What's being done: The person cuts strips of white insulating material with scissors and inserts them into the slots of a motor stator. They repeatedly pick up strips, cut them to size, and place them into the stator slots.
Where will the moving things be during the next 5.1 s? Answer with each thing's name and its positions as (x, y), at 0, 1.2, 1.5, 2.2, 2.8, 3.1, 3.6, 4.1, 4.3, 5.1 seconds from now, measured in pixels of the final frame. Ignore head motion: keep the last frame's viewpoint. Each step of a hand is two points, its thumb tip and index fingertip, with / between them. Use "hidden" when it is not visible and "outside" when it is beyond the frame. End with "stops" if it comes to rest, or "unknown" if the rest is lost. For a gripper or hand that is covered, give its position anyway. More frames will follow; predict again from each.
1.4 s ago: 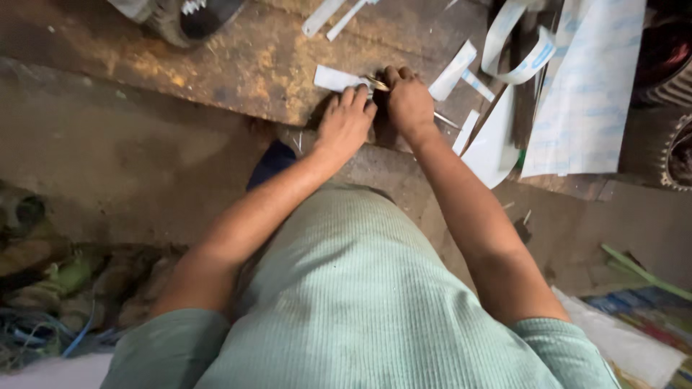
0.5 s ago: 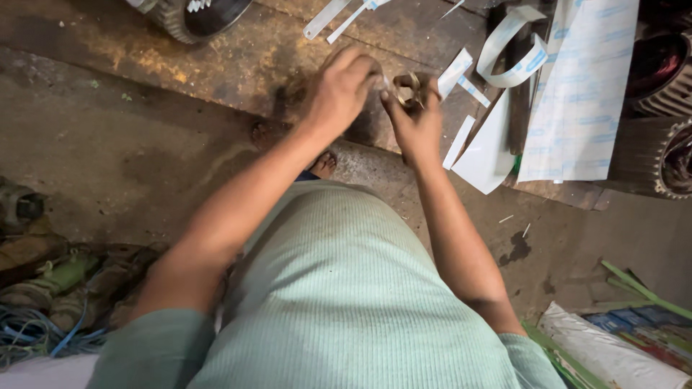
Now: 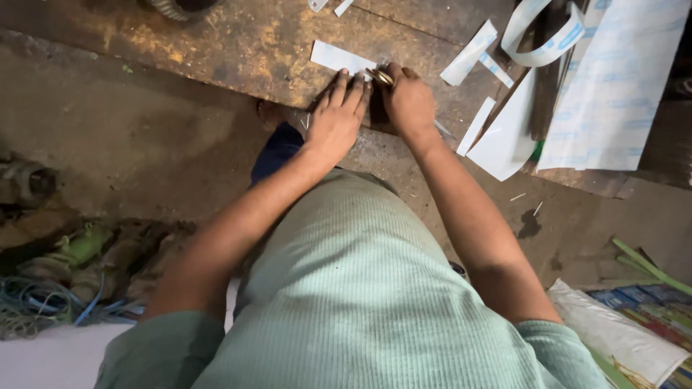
gold-handled scissors: (402, 95) (418, 60) stops
finned metal motor stator: (182, 5) (182, 5) (182, 5) (182, 5) outside outside outside outside outside outside
white insulating paper strip: (343, 61) (275, 34) outside hidden hidden hidden hidden hidden hidden hidden
left hand: (356, 112)/(365, 83) (255, 41)/(248, 25) (201, 66)/(194, 50) (181, 66)/(174, 58) outside outside outside outside outside outside
right hand: (383, 83)/(388, 74) (278, 48)/(275, 14) outside outside outside (304, 20)/(316, 3) (334, 60)/(344, 53) (346, 82)/(356, 79) (339, 76)/(349, 73) outside

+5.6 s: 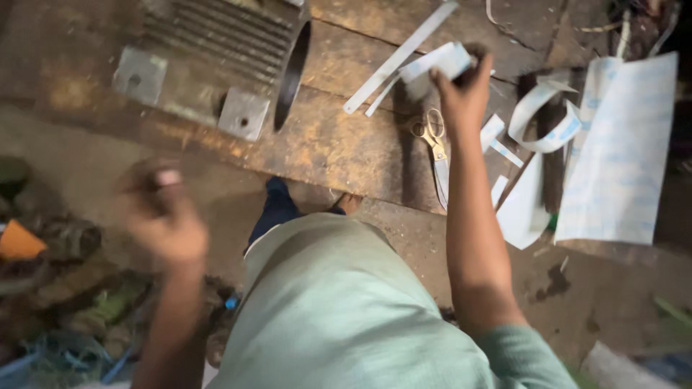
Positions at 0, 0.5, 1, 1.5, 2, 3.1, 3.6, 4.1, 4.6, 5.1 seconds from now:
white insulating paper strip: (435, 65) (390, 208) (402, 213) (388, 225) (374, 219) (342, 209) (333, 207) (361, 204) (382, 203) hidden
left hand: (169, 171)/(159, 166) (397, 203)/(401, 185) (392, 208)/(395, 198) (376, 204)/(375, 188) (361, 184)/(358, 176) (335, 199)/(334, 183) (342, 190)/(347, 180) (354, 200)/(359, 196) (377, 200)/(376, 192) (405, 142)/(414, 135)
right hand: (430, 72)/(465, 41) (407, 191)/(422, 189) (408, 232)/(415, 222) (418, 227)/(424, 218) (409, 228)/(423, 214) (375, 218)/(386, 206) (357, 219)/(375, 215) (362, 221)/(372, 215) (390, 209)/(396, 207) (417, 151)/(436, 134)

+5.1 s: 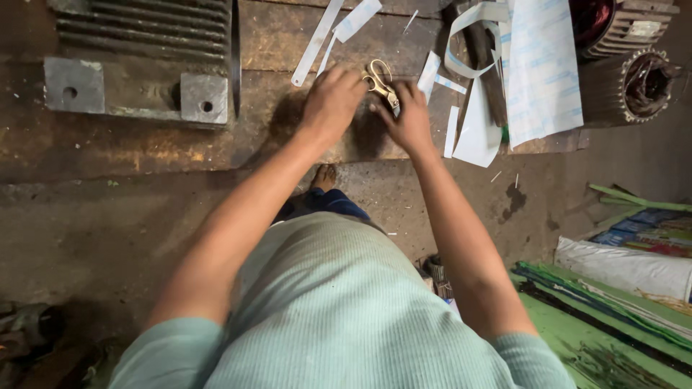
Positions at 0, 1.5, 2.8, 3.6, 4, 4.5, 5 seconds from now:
gold-handled scissors: (390, 97) (396, 138) (382, 110) stops
finned metal motor stator: (143, 32) (143, 32) (143, 32) (143, 32) (178, 33) (175, 24) (179, 27)
white insulating paper strip: hidden (364, 129) (328, 112) (299, 116) (248, 51) hidden hidden
left hand: (360, 99)/(366, 90) (374, 164)/(365, 149) (354, 137)/(364, 128) (273, 137)/(259, 126) (204, 76)/(194, 62) (207, 55)/(190, 49) (205, 53)/(189, 47)
right hand: (375, 103)/(387, 81) (373, 125)/(373, 118) (373, 107)/(381, 97) (303, 128)/(300, 102) (251, 58)/(248, 39) (232, 46)/(225, 24) (238, 50)/(233, 36)

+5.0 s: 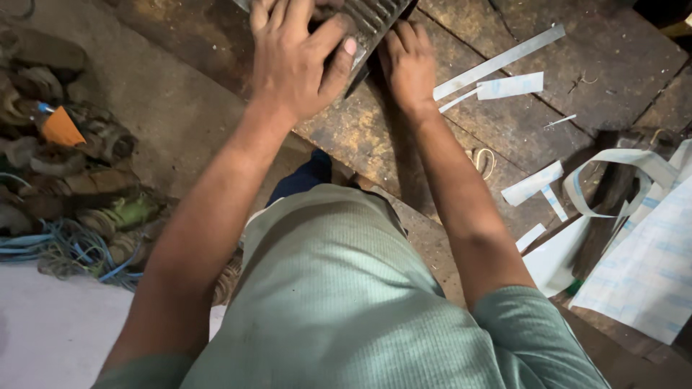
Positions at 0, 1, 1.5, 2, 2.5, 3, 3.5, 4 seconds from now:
finned metal motor stator: (335, 16) (346, 17) (397, 40) (400, 52) (353, 39) (324, 27) (296, 22) (294, 72)
white insulating paper strip: (510, 85) (510, 85) (510, 85) (510, 85) (510, 85) (510, 85) (510, 85) (479, 107)
left hand: (347, 44)/(340, 29) (288, 110)/(290, 82) outside (320, 7)/outside (284, 79)/(272, 45) (249, 39)/(247, 24) outside (199, 36)/outside
right hand: (385, 49)/(388, 35) (382, 99)/(392, 82) (431, 109)/(433, 102) (435, 121)/(435, 115) (396, 118)/(377, 98) (365, 98)/(333, 77) (422, 86)/(423, 76) (443, 123)/(475, 102)

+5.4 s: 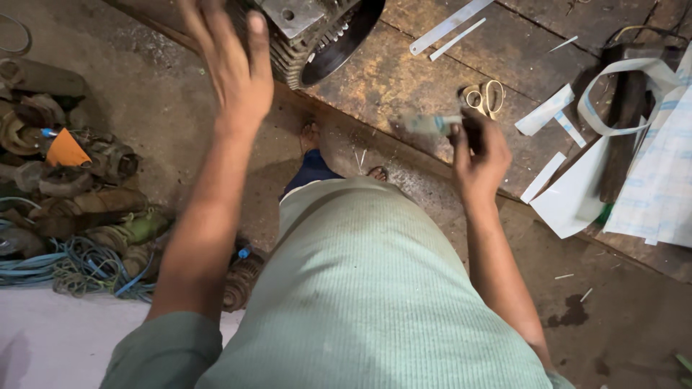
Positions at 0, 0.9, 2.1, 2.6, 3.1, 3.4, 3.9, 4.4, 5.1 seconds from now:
gold-handled scissors: (486, 111) (486, 111) (486, 111) (486, 111) (486, 111) (486, 111) (486, 111) (475, 130) (466, 130)
finned metal motor stator: (303, 22) outside stops
white insulating paper strip: (432, 125) (428, 156) (421, 147) (427, 138) (419, 139) (412, 145) (453, 131) (428, 98) (429, 97)
left hand: (257, 27)/outside (420, 154)/(428, 145) (416, 155)/(420, 121) (418, 136)/(423, 128) (415, 135)/(417, 129) (422, 135)/(424, 123) (446, 128)/(446, 119) (432, 140)/(440, 126) (423, 140)/(442, 123)
right hand: (458, 127)/(466, 113) (432, 167)/(443, 162) (438, 160)/(449, 146) (430, 149)/(438, 144) (418, 149)/(429, 146) (431, 141)/(438, 137) (454, 136)/(461, 137) (473, 127)/(487, 121) (460, 131)/(469, 121)

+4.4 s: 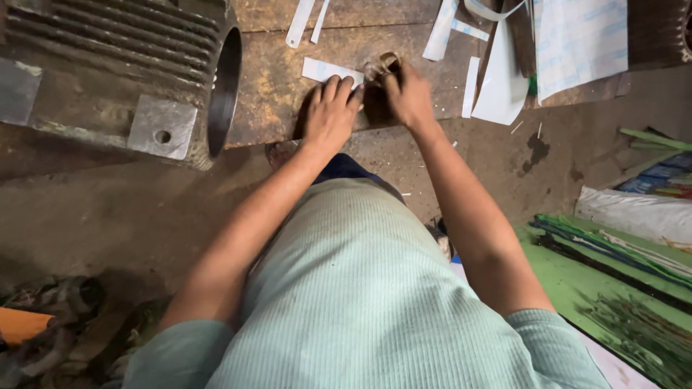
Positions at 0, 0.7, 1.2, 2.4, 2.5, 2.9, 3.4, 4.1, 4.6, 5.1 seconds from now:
gold-handled scissors: (389, 78) (382, 84) (387, 70) (384, 104) (383, 108) (390, 66) (397, 73) stops
white insulating paper strip: (331, 73) (331, 73) (331, 73) (328, 74) (329, 75) (322, 72) (315, 106) (273, 83) (244, 67) hidden
left hand: (358, 109)/(357, 93) (351, 115)/(358, 89) (355, 99)/(362, 88) (347, 115)/(352, 96) (345, 121)/(352, 97) (353, 105)/(358, 94) (304, 103)/(297, 89) (256, 179)/(250, 169) (253, 179)/(248, 170) (213, 178)/(209, 169)
right hand: (387, 76)/(395, 62) (377, 87)/(380, 73) (384, 77)/(384, 60) (369, 94)/(376, 83) (369, 102)/(371, 92) (379, 61)/(387, 47) (316, 121)/(314, 89) (239, 76)/(236, 58) (257, 84)/(249, 67) (259, 77)/(248, 61)

